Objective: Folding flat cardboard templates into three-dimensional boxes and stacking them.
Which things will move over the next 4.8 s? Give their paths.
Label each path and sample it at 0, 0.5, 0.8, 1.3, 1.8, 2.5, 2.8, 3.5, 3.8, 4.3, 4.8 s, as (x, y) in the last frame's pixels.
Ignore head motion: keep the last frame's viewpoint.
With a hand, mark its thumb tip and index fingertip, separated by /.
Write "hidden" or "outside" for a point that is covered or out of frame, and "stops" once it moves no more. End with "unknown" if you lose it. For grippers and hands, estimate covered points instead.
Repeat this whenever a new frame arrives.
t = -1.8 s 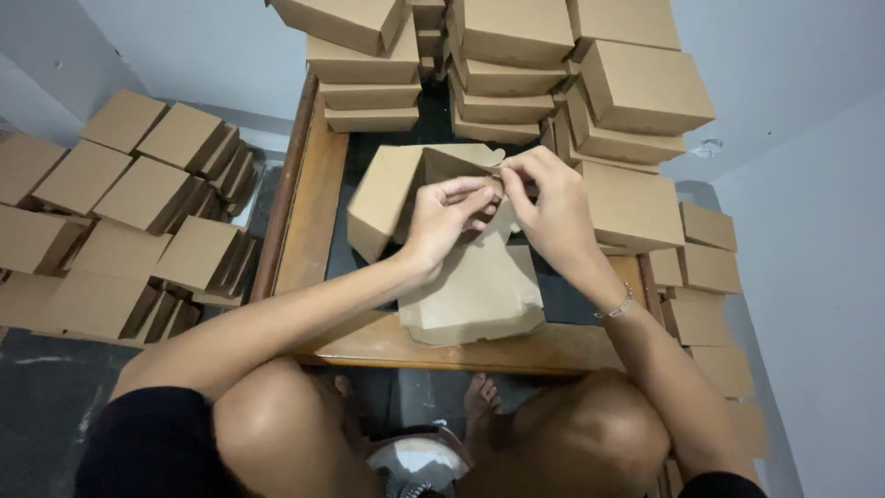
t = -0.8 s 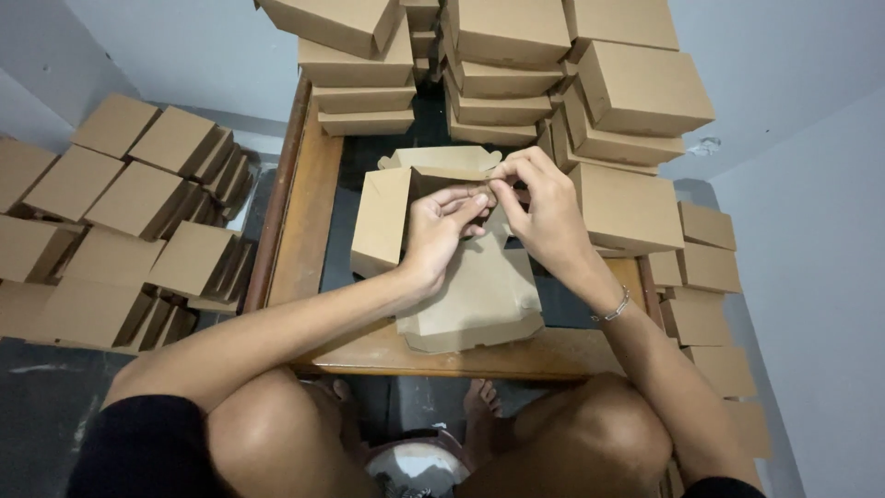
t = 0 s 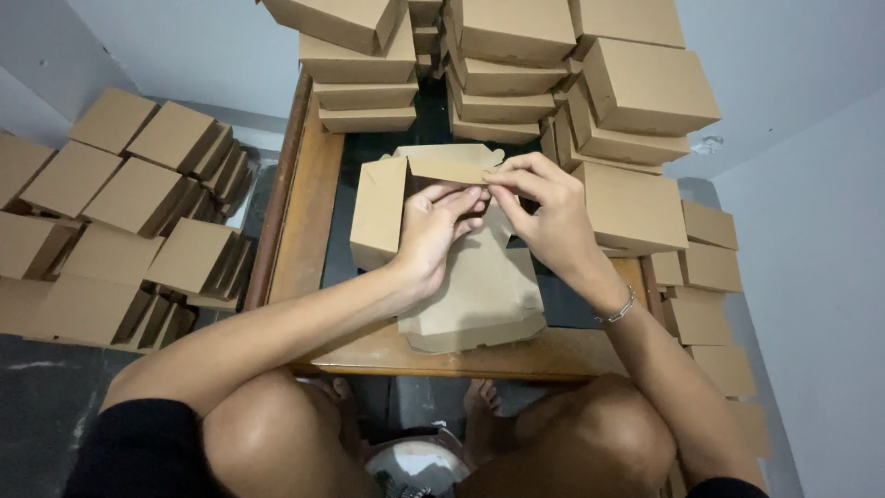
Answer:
brown cardboard clamshell box: (411, 210) (413, 196) (407, 207) (408, 223) (412, 213) (438, 225) (437, 222) (434, 218) (434, 217) (432, 218) (441, 230)
left hand: (483, 189)/(480, 180) (469, 193)/(476, 178) (487, 188)/(488, 176) (484, 194)/(487, 189) (502, 256)/(491, 223) (483, 279)/(506, 261) (470, 281)/(502, 263) (477, 276)/(474, 277) (481, 276)/(475, 280) (485, 282)/(478, 283) (440, 285)/(444, 177)
right hand: (494, 183)/(485, 179) (477, 198)/(477, 185) (489, 184)/(490, 174) (491, 188)/(483, 182) (482, 188)/(483, 200) (484, 186)/(485, 196) (480, 187)/(482, 196) (494, 180)/(493, 171) (488, 201)/(488, 188) (489, 204)/(488, 179) (489, 195)/(483, 197)

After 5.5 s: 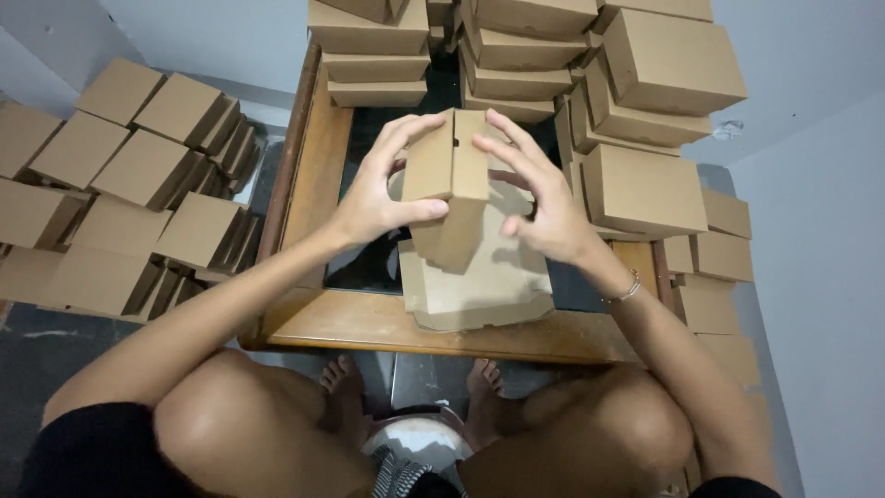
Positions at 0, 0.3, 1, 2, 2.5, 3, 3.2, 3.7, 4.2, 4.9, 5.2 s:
brown cardboard clamshell box: (448, 180) (464, 171) (482, 183) (501, 175) (503, 174) (506, 178) (509, 180) (487, 194) (479, 189) (468, 157) (470, 160)
left hand: (450, 214)/(440, 117) (468, 233)/(456, 113) (470, 264)/(475, 139) (490, 227)/(506, 187) (490, 215)/(505, 191) (507, 237)/(519, 210) (501, 250)/(517, 214) (470, 152)/(456, 109) (458, 144)/(450, 108) (449, 189)/(396, 105) (448, 193)/(420, 117)
right hand: (503, 235)/(477, 133) (484, 260)/(489, 147) (513, 293)/(519, 128) (553, 249)/(527, 119) (560, 251)/(535, 119) (555, 254)/(532, 124) (558, 255)/(532, 125) (523, 291)/(505, 140) (511, 267)/(495, 134) (481, 197)/(505, 124) (486, 196)/(506, 132)

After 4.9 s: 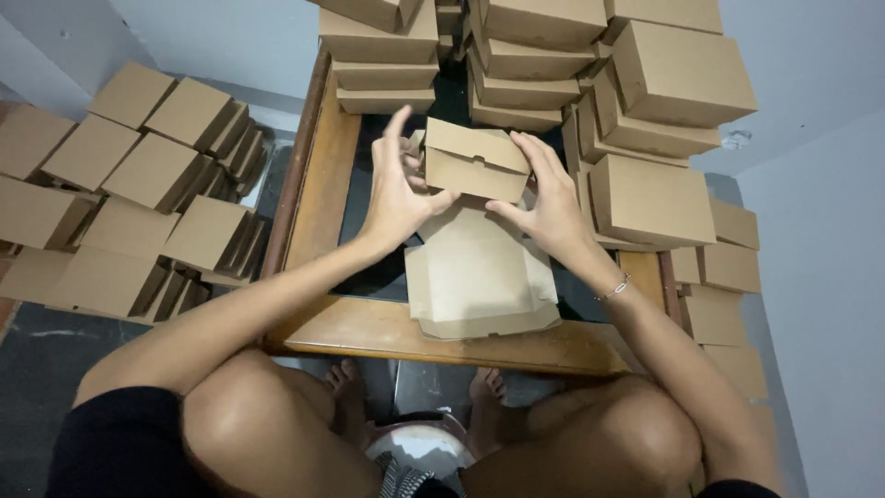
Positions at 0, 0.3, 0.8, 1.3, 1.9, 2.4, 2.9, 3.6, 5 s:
brown cardboard clamshell box: (476, 163) (478, 166) (474, 170) (459, 178) (466, 191) (471, 200) (467, 201) (457, 164) (696, 180)
left hand: (456, 195)/(405, 111) (455, 199)/(428, 123) (471, 207)/(443, 148) (451, 219)/(419, 132) (442, 230)/(422, 140) (439, 226)/(461, 210) (447, 230)/(460, 210) (443, 193)/(392, 111) (675, 193)/(636, 139)
right hand: (488, 204)/(513, 131) (493, 202)/(514, 139) (493, 204)/(508, 167) (492, 214)/(489, 174) (466, 234)/(526, 147) (461, 241)/(535, 150) (446, 249)/(462, 184) (495, 205)/(512, 159) (738, 207)/(734, 177)

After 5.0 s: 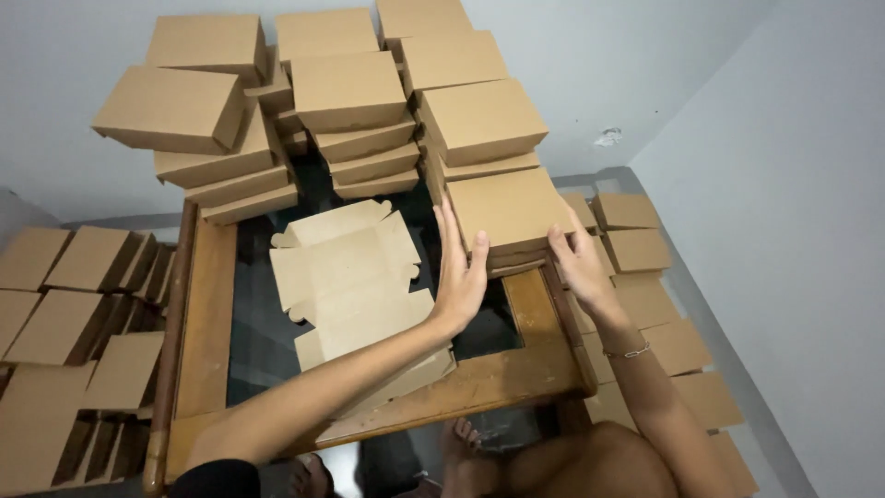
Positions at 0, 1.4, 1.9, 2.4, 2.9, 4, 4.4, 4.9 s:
flat die-cut cardboard box template: (359, 304) (342, 309) (357, 309) (359, 311) (354, 312) (344, 308) stops
left hand: (485, 231)/(446, 192) (318, 246)/(301, 215) (325, 245)/(315, 216) (320, 247)/(313, 218) (307, 242)/(309, 221) (285, 237)/(292, 230) (295, 245)/(297, 242) (307, 255)/(305, 235)
right hand: (552, 224)/(550, 196) (359, 307)/(361, 267) (340, 242)/(339, 217) (348, 244)/(353, 212) (365, 238)/(357, 213) (367, 234)/(349, 231) (370, 240)/(352, 236) (361, 247)/(359, 236)

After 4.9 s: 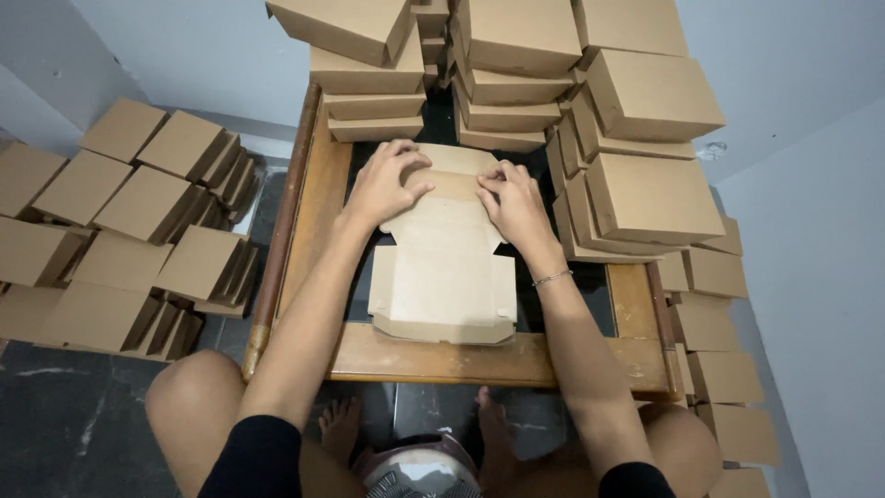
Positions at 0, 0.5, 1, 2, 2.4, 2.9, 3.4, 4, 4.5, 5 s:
flat die-cut cardboard box template: (444, 248) (446, 248) (447, 247) (445, 249) (446, 249) (442, 248) (444, 247) (433, 211) (441, 209) (437, 225)
left hand: (430, 187)/(432, 167) (436, 189)/(428, 144) (433, 185)/(433, 172) (439, 224)/(424, 167) (496, 227)/(490, 176) (462, 201)/(467, 179) (463, 193)/(467, 174) (455, 114)/(455, 124) (454, 146)/(457, 145) (451, 188)/(463, 181)
right hand: (479, 193)/(477, 182) (437, 185)/(416, 182) (497, 197)/(480, 181) (502, 190)/(491, 183) (506, 188)/(493, 180) (508, 189)/(496, 176) (519, 165)/(513, 155) (496, 182)/(489, 184) (493, 169)/(522, 137) (440, 222)/(444, 204)

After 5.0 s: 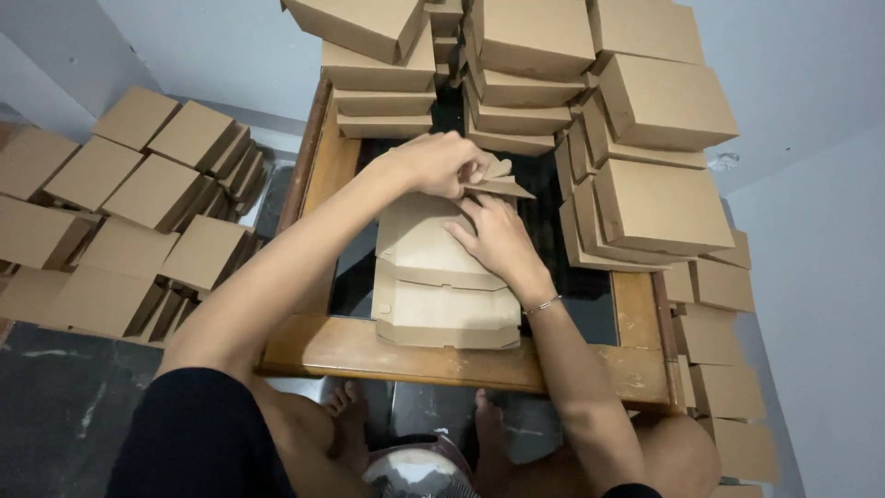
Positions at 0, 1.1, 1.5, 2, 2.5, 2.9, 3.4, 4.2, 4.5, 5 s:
left hand: (458, 192)/(471, 185) (472, 274)/(489, 221) (468, 285)/(474, 251) (446, 269)/(445, 210) (510, 250)/(485, 181) (470, 245)/(450, 176) (516, 266)/(499, 186) (509, 262)/(491, 188) (508, 263)/(497, 188) (454, 236)/(447, 182)
right hand: (445, 226)/(451, 208) (491, 208)/(473, 185) (431, 203)/(412, 192) (472, 214)/(465, 190) (492, 206)/(480, 183) (486, 209)/(476, 186) (501, 200)/(492, 190) (507, 199)/(500, 194) stops

